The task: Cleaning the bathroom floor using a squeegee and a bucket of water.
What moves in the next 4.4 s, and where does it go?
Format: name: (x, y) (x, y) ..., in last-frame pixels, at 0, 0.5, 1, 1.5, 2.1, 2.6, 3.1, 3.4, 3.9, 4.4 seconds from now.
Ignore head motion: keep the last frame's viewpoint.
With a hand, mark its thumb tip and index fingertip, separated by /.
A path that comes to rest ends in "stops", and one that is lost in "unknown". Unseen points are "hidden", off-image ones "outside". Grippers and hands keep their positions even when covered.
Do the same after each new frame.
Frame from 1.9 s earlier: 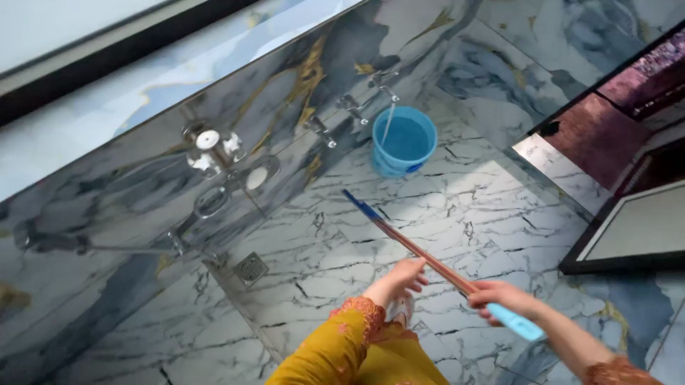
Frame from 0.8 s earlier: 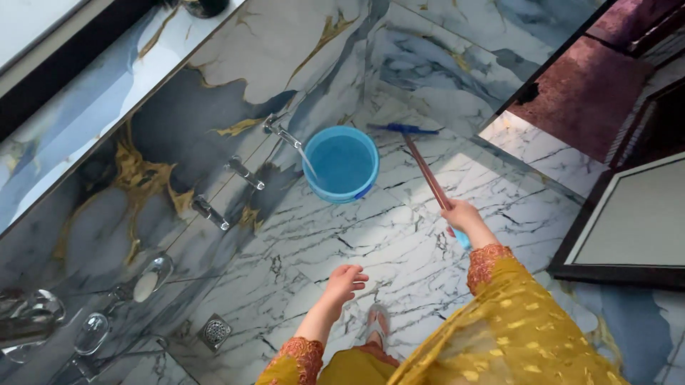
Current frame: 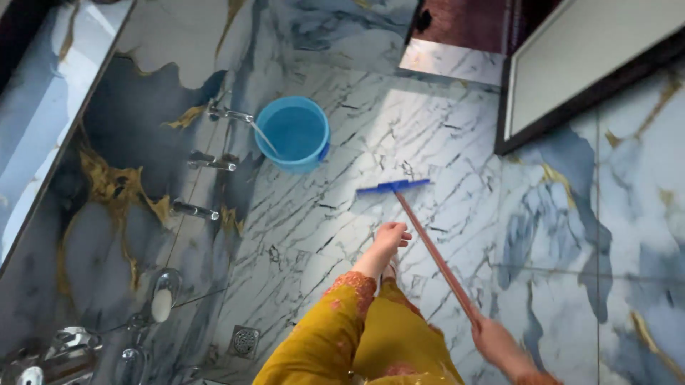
floor squeegee with blue blade and reddish-brown handle: (433, 252) (437, 227) (483, 83) (479, 134) (452, 232) (505, 130) (540, 83) (530, 125) (512, 248) (490, 313)
left hand: (405, 225)/(406, 228) (442, 216)/(440, 221) (456, 126)/(455, 134) (464, 147)/(465, 154) (490, 189)/(481, 196) (483, 143)/(480, 151) (485, 144)/(483, 153) (495, 150)/(491, 158) (499, 237)/(489, 239) (511, 294)/(497, 297)
right hand: (472, 322)/(469, 303) (459, 302)/(464, 286) (492, 119)/(495, 107) (501, 185)/(502, 175) (469, 296)/(478, 280) (512, 192)/(520, 179) (549, 129)/(549, 122) (543, 179)/(544, 169) (521, 329)/(526, 315) outside

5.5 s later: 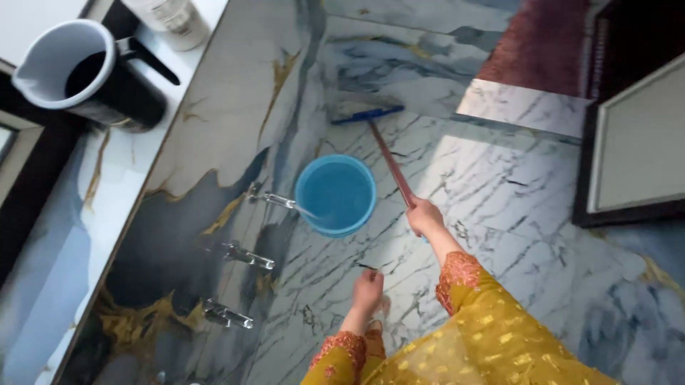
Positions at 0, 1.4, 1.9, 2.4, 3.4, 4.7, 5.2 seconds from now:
floor squeegee with blue blade and reddish-brown handle: (393, 168) outside (379, 367) outside (509, 160) (558, 354) (567, 181)
left hand: (380, 274)/(377, 274) outside/(467, 384) (379, 379)/(374, 374) (465, 383)/(458, 378) (513, 197)/(518, 190) outside (574, 219)/(568, 217)
right hand: (406, 209)/(406, 198) outside outside outside (519, 192)/(525, 191) outside (609, 213)/(603, 211)

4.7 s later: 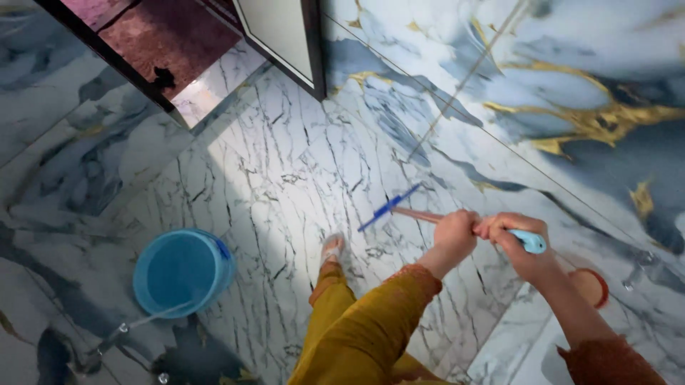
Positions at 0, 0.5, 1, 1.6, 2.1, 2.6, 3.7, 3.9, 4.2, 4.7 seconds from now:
floor squeegee with blue blade and reddish-brown handle: (432, 217) (298, 105) (325, 132) (396, 237) (429, 272) (490, 169) (427, 329) (431, 320) (456, 204) (471, 102)
left hand: (476, 230)/(478, 229) (343, 119)/(340, 122) (364, 169)/(361, 159) (418, 289)/(414, 282) (441, 320)/(440, 320) (486, 215)/(485, 215) (400, 370)/(402, 369) (411, 360)/(411, 362) (445, 244)/(446, 242) (480, 119)/(476, 120)
right hand: (496, 231)/(495, 241) (326, 101)/(323, 103) (355, 133)/(351, 139) (440, 272)/(433, 276) (468, 301)/(457, 300) (508, 186)/(501, 187) outside/(420, 383) (439, 376)/(433, 367) (464, 230)/(459, 230) outside

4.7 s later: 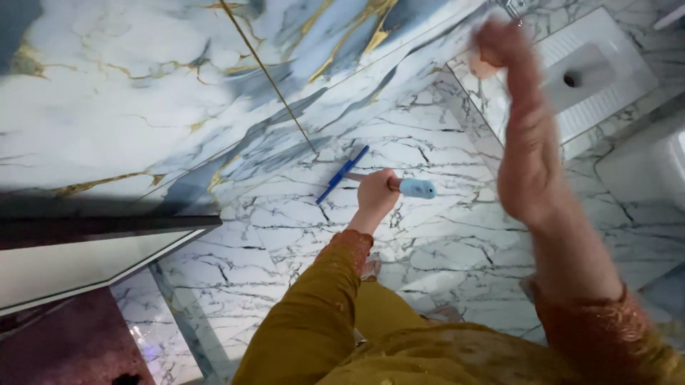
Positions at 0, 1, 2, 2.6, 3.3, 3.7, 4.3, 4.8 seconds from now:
floor squeegee with blue blade and reddish-brown handle: (369, 180) (364, 181) (407, 231) (585, 362) outside outside outside outside
left hand: (396, 182)/(393, 185) (387, 184)/(387, 185) (435, 254)/(431, 249) outside (681, 314)/(679, 313) (650, 345)/(655, 341) outside outside
right hand: (527, 118)/(494, 33) (400, 162)/(386, 138) (453, 278)/(453, 279) outside outside outside outside outside

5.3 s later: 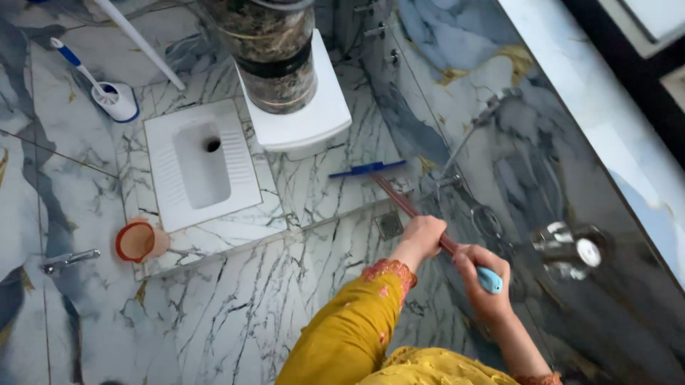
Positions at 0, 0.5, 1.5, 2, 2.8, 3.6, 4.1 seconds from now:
floor squeegee with blue blade and reddish-brown handle: (409, 209) (351, 338) (131, 384) (234, 311) (319, 364) outside outside
left hand: (439, 243)/(440, 235) (384, 352)/(384, 348) (196, 351)/(186, 349) (289, 297)/(281, 292) (357, 379)/(356, 367) outside outside
right hand: (462, 256)/(462, 266) outside outside (274, 316)/(270, 312) outside outside outside

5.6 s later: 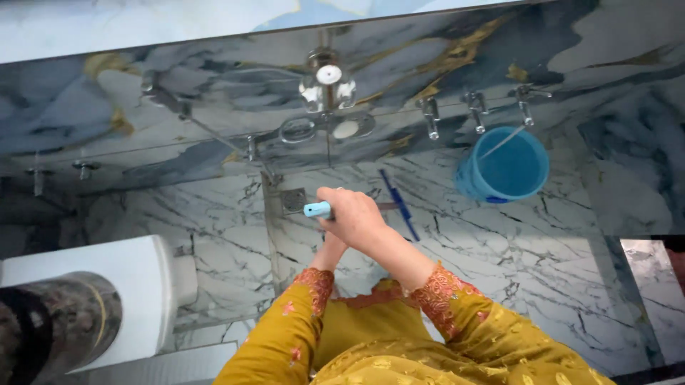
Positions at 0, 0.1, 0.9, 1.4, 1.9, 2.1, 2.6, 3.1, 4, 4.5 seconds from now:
floor squeegee with blue blade and reddish-brown handle: (369, 207) (398, 196) (415, 174) (268, 186) (402, 227) (484, 251) (668, 297) (584, 291) (644, 230) (676, 189)
left hand: (367, 210)/(359, 198) (365, 190)/(372, 193) (396, 176)/(395, 169) (268, 190)/(261, 182) (399, 220)/(396, 214) (480, 246)/(476, 244) (567, 304)/(565, 284) (540, 270)/(531, 260) (606, 225)/(593, 219) (638, 233)/(621, 230)
right hand: (319, 218)/(323, 203) (354, 207)/(358, 192) (384, 174)/(390, 161) (228, 195)/(231, 180) (387, 211)/(393, 201) (483, 245)/(490, 235) (660, 297)/(671, 291) (569, 325)/(560, 316) (634, 270)/(629, 270) outside

